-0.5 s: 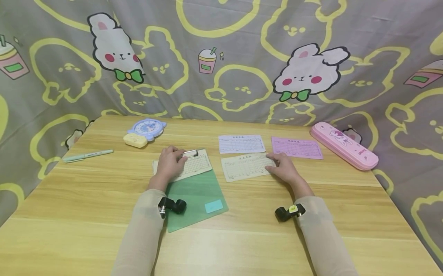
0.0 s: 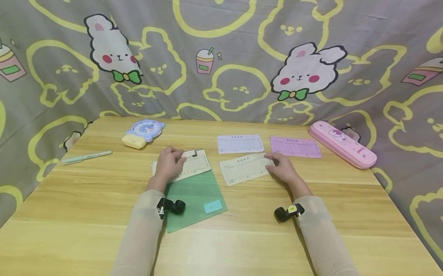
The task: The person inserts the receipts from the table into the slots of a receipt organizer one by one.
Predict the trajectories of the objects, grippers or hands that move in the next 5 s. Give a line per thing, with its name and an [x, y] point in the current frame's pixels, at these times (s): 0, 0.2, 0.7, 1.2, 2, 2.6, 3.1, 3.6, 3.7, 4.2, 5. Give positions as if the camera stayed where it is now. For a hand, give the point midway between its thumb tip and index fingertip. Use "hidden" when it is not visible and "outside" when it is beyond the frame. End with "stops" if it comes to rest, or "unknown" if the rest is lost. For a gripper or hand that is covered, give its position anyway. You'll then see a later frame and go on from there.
pale yellow receipt: [246, 169] [245, 169] [245, 169] [248, 167] [224, 164] [199, 174] [189, 172] [184, 171] stops
right hand: [267, 161] [267, 161] [267, 164] [270, 161] [246, 156] [220, 165] [210, 164] [205, 164] stops

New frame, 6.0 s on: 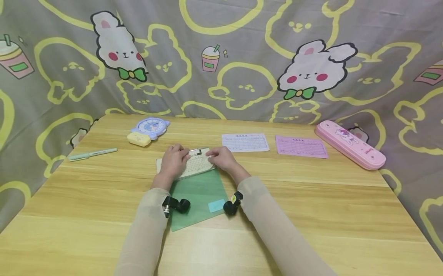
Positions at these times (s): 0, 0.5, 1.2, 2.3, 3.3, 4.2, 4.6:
right hand: [207, 159] [207, 158] [210, 166] [272, 151] [314, 143] [313, 147] [314, 148]

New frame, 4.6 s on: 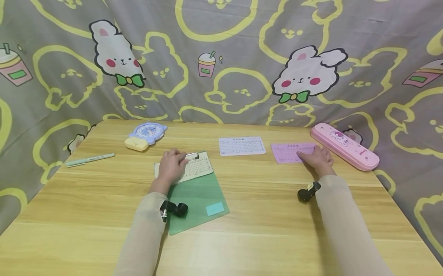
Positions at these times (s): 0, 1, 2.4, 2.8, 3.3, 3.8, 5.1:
pink receipt: [296, 153] [298, 154] [296, 158] [300, 151] [286, 138] [252, 146] [203, 173]
right hand: [309, 150] [313, 152] [319, 157] [327, 152] [313, 141] [277, 147] [223, 168]

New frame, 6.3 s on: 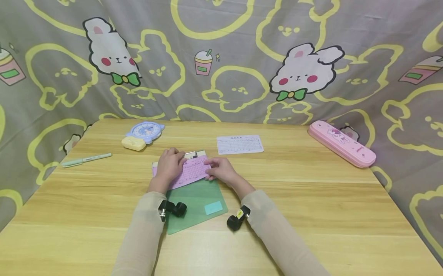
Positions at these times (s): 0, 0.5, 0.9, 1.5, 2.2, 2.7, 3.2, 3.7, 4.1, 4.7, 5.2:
right hand: [204, 169] [204, 168] [203, 166] [202, 165] [202, 164] [202, 164] [202, 164] [216, 163] [239, 146] [255, 138] [255, 140]

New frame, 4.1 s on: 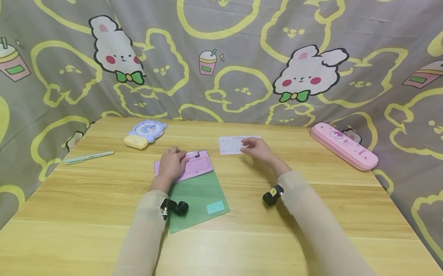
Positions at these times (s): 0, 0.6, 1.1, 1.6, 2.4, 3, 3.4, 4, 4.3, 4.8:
bluish white receipt: [239, 145] [239, 145] [242, 145] [242, 147] [246, 152] [247, 151] [235, 151] [206, 172] [198, 174] [190, 171]
right hand: [242, 146] [258, 138] [258, 141] [259, 144] [262, 146] [268, 147] [257, 147] [227, 161] [218, 163] [211, 165]

